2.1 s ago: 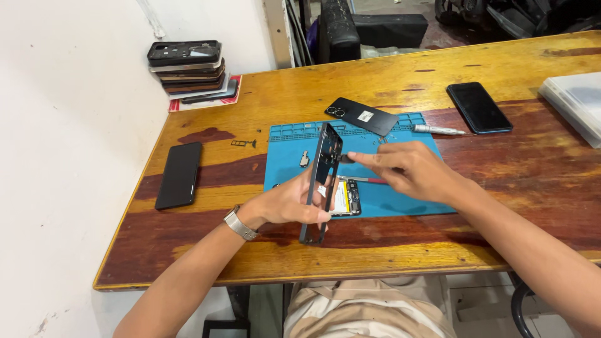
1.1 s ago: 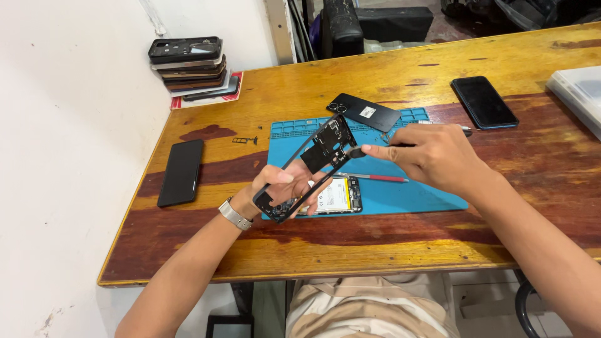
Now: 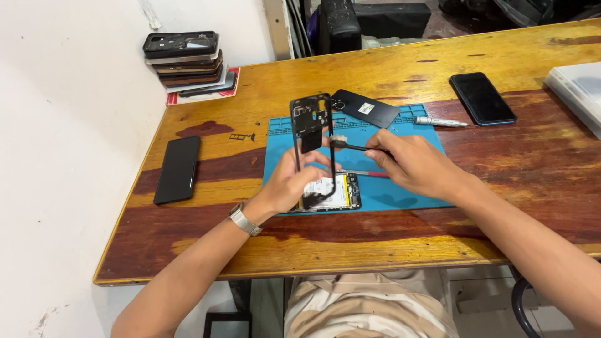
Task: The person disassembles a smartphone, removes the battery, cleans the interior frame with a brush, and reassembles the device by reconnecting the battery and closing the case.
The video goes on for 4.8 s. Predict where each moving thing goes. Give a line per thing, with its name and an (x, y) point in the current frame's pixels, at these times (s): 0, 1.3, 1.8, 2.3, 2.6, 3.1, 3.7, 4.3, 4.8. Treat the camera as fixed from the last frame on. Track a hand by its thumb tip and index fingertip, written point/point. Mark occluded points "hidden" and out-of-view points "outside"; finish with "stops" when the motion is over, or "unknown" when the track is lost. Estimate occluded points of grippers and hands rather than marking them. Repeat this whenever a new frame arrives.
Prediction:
black phone midframe: (314, 150) (319, 153) (312, 150) (293, 132) (299, 135) (284, 135) (330, 155) (341, 175) (340, 175)
black cleaning brush: (378, 150) (377, 176) (371, 178) (373, 165) (374, 157) (358, 173) (348, 185) (361, 175) (374, 156)
left hand: (322, 171)/(334, 139) (299, 144)/(338, 141) (285, 140)/(333, 137) (263, 140)/(314, 117) (265, 150)/(318, 121) (242, 135)/(312, 117) (303, 131)/(359, 145) (318, 147)/(358, 159) (321, 147)/(362, 167)
right hand: (368, 156)/(370, 148) (359, 183)/(372, 181) (367, 179)/(378, 178) (373, 173)/(371, 168) (374, 161)/(379, 159) (352, 177)/(361, 175) (343, 193)/(360, 179) (358, 182)/(385, 169) (365, 166)/(400, 156)

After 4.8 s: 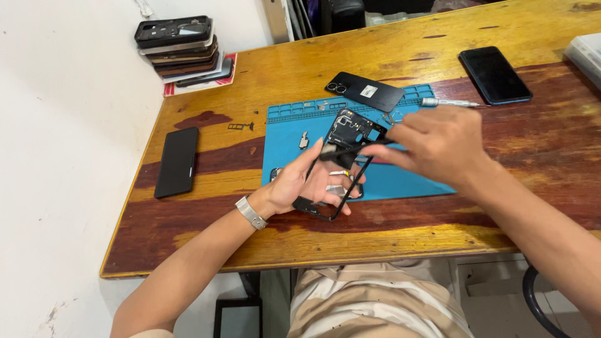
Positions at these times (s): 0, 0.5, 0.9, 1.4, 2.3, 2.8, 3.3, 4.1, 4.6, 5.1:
black phone midframe: (340, 165) (338, 153) (319, 145) (324, 176) (325, 178) (325, 177) (323, 177) (324, 181) (323, 179) (331, 179)
black cleaning brush: (374, 144) (409, 101) (397, 121) (372, 134) (398, 125) (385, 126) (400, 137) (400, 147) (390, 157) (379, 174)
left hand: (318, 137)/(363, 156) (316, 131)/(355, 139) (290, 124)/(331, 115) (307, 133)/(343, 126) (314, 135)/(354, 149) (311, 136)/(351, 148) (310, 136)/(344, 128) (317, 142)/(348, 130) (316, 142)/(346, 130) (334, 154)/(348, 128)
right hand: (365, 154)/(402, 143) (401, 107)/(432, 107) (389, 123)/(416, 122) (362, 140)/(388, 136) (392, 133)/(412, 125) (375, 133)/(397, 127) (388, 142)/(433, 152) (390, 156)/(417, 155) (381, 167)/(411, 160) (372, 183)/(393, 175)

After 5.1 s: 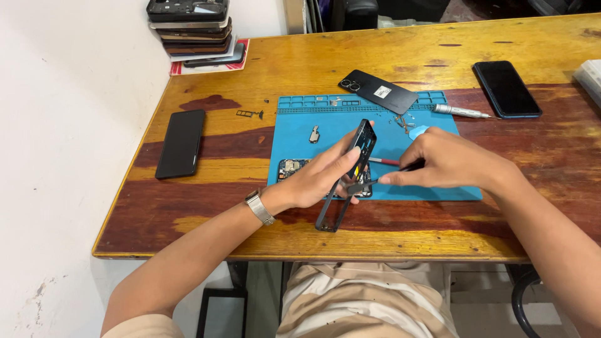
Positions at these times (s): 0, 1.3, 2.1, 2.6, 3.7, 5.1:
black cleaning brush: (394, 175) (388, 184) (393, 174) (386, 189) (391, 182) (406, 162)
left hand: (355, 149)/(367, 126) (356, 152)/(364, 125) (358, 157)/(357, 116) (360, 159)/(352, 111) (358, 157)/(358, 121) (348, 146)/(367, 124)
right hand: (387, 183)/(407, 177) (376, 197)/(396, 183) (383, 188)/(412, 179) (378, 204)/(405, 191) (379, 196)/(397, 182) (393, 177)/(408, 158)

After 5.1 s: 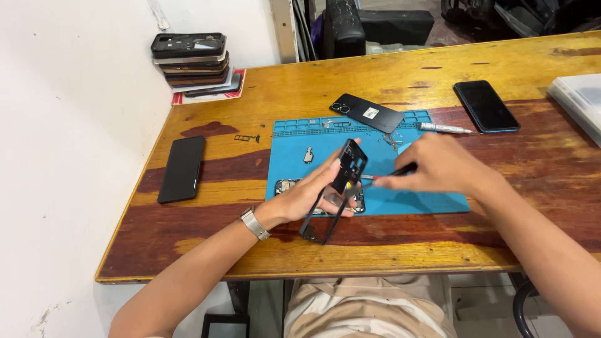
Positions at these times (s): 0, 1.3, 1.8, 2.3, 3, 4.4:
black phone midframe: (334, 191) (323, 163) (338, 155) (290, 123) (311, 137) (336, 133)
black cleaning brush: (393, 175) (388, 147) (368, 162) (390, 172) (405, 158) (400, 163)
left hand: (335, 162)/(353, 141) (297, 132)/(315, 106) (332, 163)/(311, 106) (266, 112)/(249, 80) (292, 123)/(272, 98) (290, 127)/(287, 119)
right hand: (381, 189)/(394, 171) (379, 149)/(386, 148) (371, 162)/(374, 182) (379, 178)/(393, 187) (369, 190)/(358, 148) (395, 146)/(403, 140)

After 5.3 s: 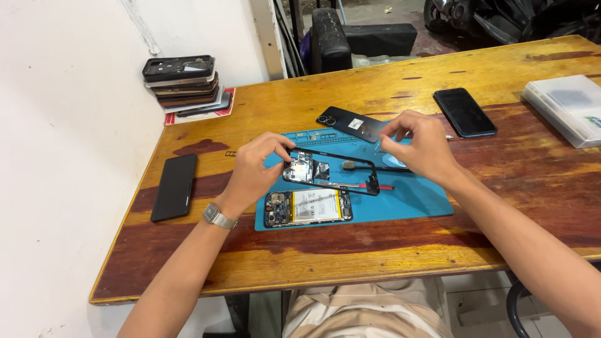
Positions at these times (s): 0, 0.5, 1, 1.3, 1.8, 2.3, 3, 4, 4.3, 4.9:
black phone midframe: (331, 172) (345, 184) (329, 158) (319, 155) (325, 160) (326, 167) stops
small thin flex cable: (377, 139) (351, 148) (358, 136) (312, 206) (307, 201) (303, 196) (304, 177) (308, 181) (304, 192) (294, 213)
left hand: (286, 161)/(285, 158) (303, 174)/(300, 171) (294, 158)/(288, 147) (289, 165)/(279, 156) (295, 171)/(280, 172) (302, 172)/(310, 168) (304, 168)/(309, 165) (300, 182)/(305, 172) (295, 196)/(301, 188) (280, 216)/(286, 210)
right hand: (381, 140)/(385, 137) (366, 159)/(366, 155) (373, 141)/(375, 136) (338, 208)/(317, 203) (307, 204)/(298, 198) (322, 188)/(307, 186) (325, 163)/(317, 155) (316, 181)/(312, 186) (312, 193)/(310, 199) (303, 212)/(302, 213)

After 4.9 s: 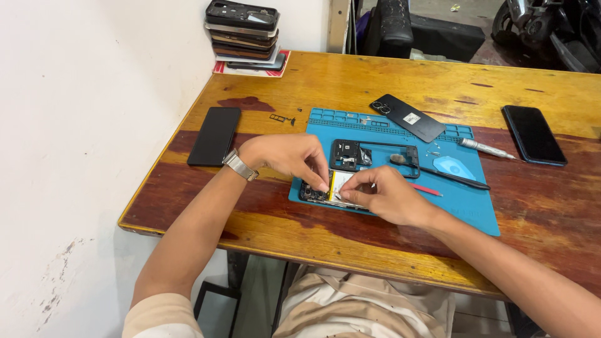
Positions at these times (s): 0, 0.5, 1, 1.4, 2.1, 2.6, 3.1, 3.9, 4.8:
small thin flex cable: (335, 193) (329, 192) (328, 195) (326, 195) (323, 193) (322, 193) (321, 191) stops
left hand: (322, 192)/(327, 189) (317, 189)/(322, 186) (313, 194)/(323, 189) (314, 198)/(325, 192) (313, 188)/(319, 185) stops
right hand: (343, 195)/(341, 196) (342, 198)/(334, 193) (340, 200)/(331, 197) (344, 201)/(330, 195) (346, 201)/(325, 195) (341, 206)/(328, 196) (333, 218)/(326, 197) (334, 213)/(326, 196) (317, 219)/(326, 197)

